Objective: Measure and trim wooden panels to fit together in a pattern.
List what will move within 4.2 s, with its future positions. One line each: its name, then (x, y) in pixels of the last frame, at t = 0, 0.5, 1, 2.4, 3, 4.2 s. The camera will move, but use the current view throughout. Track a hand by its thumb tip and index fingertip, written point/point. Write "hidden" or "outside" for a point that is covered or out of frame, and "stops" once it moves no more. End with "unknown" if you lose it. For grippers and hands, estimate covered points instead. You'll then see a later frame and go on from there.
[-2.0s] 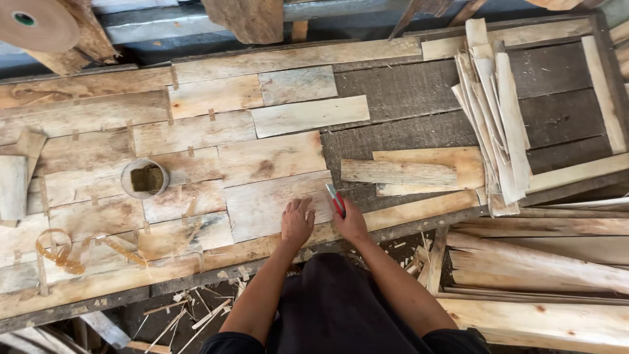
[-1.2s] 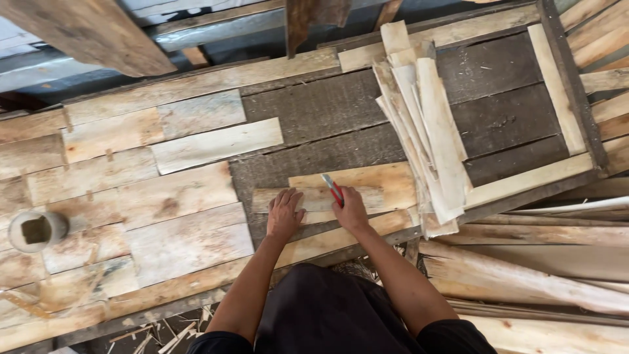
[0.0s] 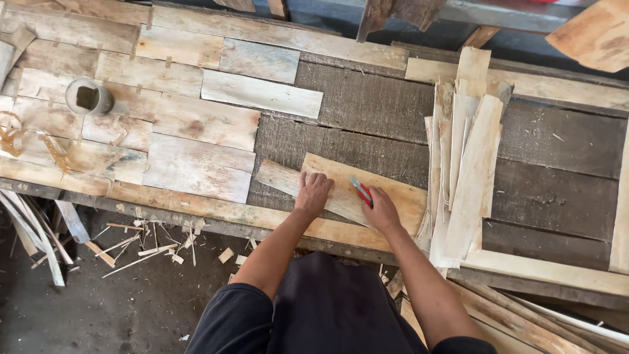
red utility knife: (363, 192) (357, 190) (387, 163) (358, 171) (339, 172) (386, 139)
narrow grey-brown veneer strip: (324, 194) (320, 184) (379, 119) stops
wide yellowish veneer panel: (367, 194) (367, 194) (361, 193) (328, 191) (329, 189) (333, 193)
left hand: (324, 192)/(331, 183) (327, 206)/(334, 175) (318, 184)/(300, 158) (262, 166)/(264, 160) (282, 186)/(282, 168) (291, 186)/(281, 158)
right hand: (364, 203)/(367, 191) (359, 202)/(363, 197) (383, 169)/(389, 164) (355, 182)/(365, 172) (338, 185)/(344, 169) (376, 152)/(394, 144)

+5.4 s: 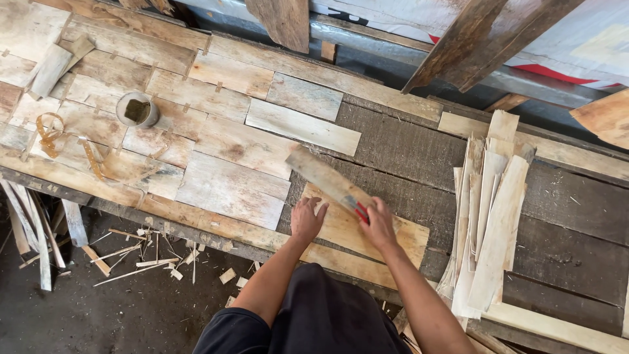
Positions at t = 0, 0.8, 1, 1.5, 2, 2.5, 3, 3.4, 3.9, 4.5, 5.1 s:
red utility knife: (359, 210) (359, 213) (358, 211) (359, 212) (365, 213) (367, 214) (367, 206) (360, 180) (353, 164) (352, 162) (349, 160)
narrow grey-brown veneer strip: (339, 189) (277, 206) (270, 204) (274, 196) stops
left hand: (327, 205)/(319, 199) (266, 195)/(262, 189) (268, 194)/(252, 181) (313, 212)/(302, 196) (314, 205)/(302, 197) (306, 198)/(306, 193) (310, 195)/(307, 183) (308, 170)/(305, 155) (313, 147)/(312, 121) (312, 146)/(318, 127) (307, 144)/(323, 133)
right hand: (358, 221)/(365, 212) (361, 224)/(367, 203) (361, 224)/(367, 202) (361, 223)/(368, 203) (364, 223)/(373, 203) (367, 223)/(375, 204) (366, 217)/(376, 197) (356, 187)/(369, 170) (348, 171)/(363, 155) (348, 169)/(363, 153) (347, 168)/(360, 150)

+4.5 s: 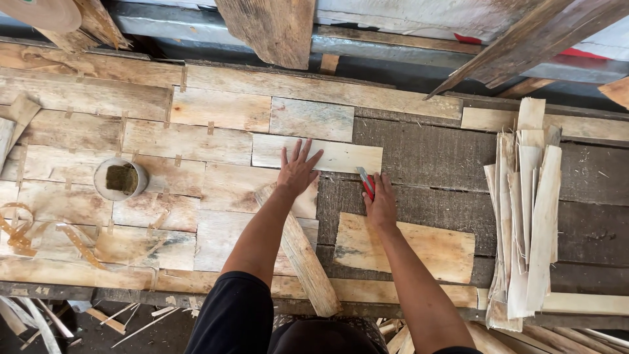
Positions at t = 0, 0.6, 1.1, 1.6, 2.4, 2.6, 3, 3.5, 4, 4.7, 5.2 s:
red utility knife: (368, 184) (364, 183) (362, 184) (362, 183) (363, 183) (363, 184) (362, 183) (362, 183) (361, 183) (380, 167) (350, 135)
left hand: (319, 173)/(321, 150) (313, 172)/(328, 156) (311, 171)/(328, 157) (325, 167)/(325, 155) (336, 174)/(331, 142) (335, 173)/(331, 142) (334, 172)/(330, 142) (333, 172)/(331, 142) (339, 161)/(331, 139) (338, 158)/(339, 138) (338, 157)/(334, 133)
right hand: (364, 193)/(378, 172) (363, 192)/(375, 170) (362, 193)/(374, 171) (363, 194)/(373, 171) (363, 194)/(374, 172) (363, 194)/(374, 172) (363, 194)/(374, 171) (363, 195)/(373, 172) (363, 195)/(373, 172) (368, 173)/(372, 179) (345, 146)/(350, 137)

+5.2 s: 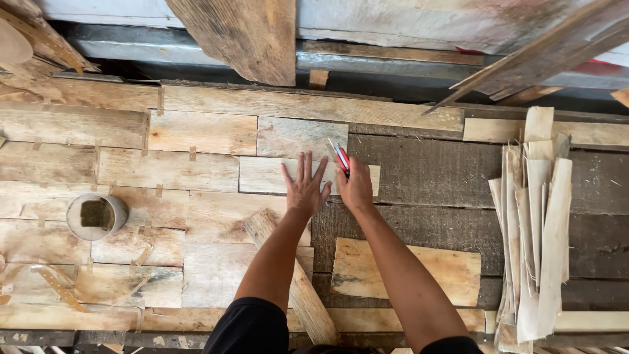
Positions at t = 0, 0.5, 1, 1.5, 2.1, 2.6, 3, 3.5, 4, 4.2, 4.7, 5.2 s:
red utility knife: (341, 158) (316, 129) (316, 130) (317, 128) (317, 131) (315, 132) (367, 137) (357, 175) (361, 181) (356, 186) (354, 189) (348, 187)
left hand: (329, 182)/(325, 156) (330, 182)/(322, 157) (330, 183)/(319, 156) (328, 183)/(318, 154) (329, 182)/(319, 153) (329, 184)/(317, 153) (330, 184)/(322, 155) (332, 186)/(323, 157) (344, 198)/(327, 159) (344, 198)/(330, 160) (337, 188)/(331, 160) (337, 188)/(330, 161)
right hand: (337, 170)/(341, 160) (319, 142)/(326, 117) (317, 144)/(323, 123) (319, 141)/(327, 123) (321, 145)/(327, 132) (318, 146)/(325, 128) (354, 148)/(367, 138) (352, 185)/(363, 170) (353, 192)/(364, 177) (349, 195)/(365, 176) (349, 200)/(364, 179) (343, 198)/(357, 177)

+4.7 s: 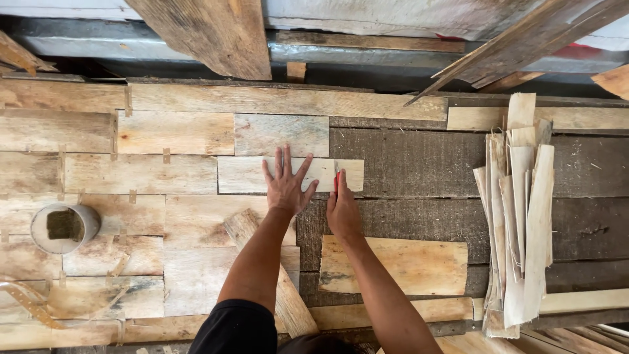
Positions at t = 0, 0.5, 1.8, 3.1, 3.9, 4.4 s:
right hand: (331, 193)/(346, 170) (325, 191)/(339, 169) (325, 190)/(338, 165) (326, 197)/(336, 174) (326, 226)/(336, 200) (330, 186)/(342, 163)

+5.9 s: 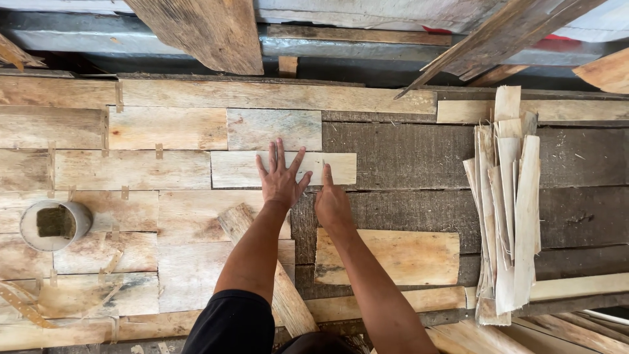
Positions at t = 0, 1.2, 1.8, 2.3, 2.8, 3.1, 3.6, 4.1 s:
right hand: (320, 190)/(331, 165) (325, 179)/(335, 156) (318, 194)/(331, 169) (320, 220)/(332, 193) (326, 181)/(336, 159) (321, 190)/(333, 167) (321, 189)/(333, 167) (320, 205)/(331, 179)

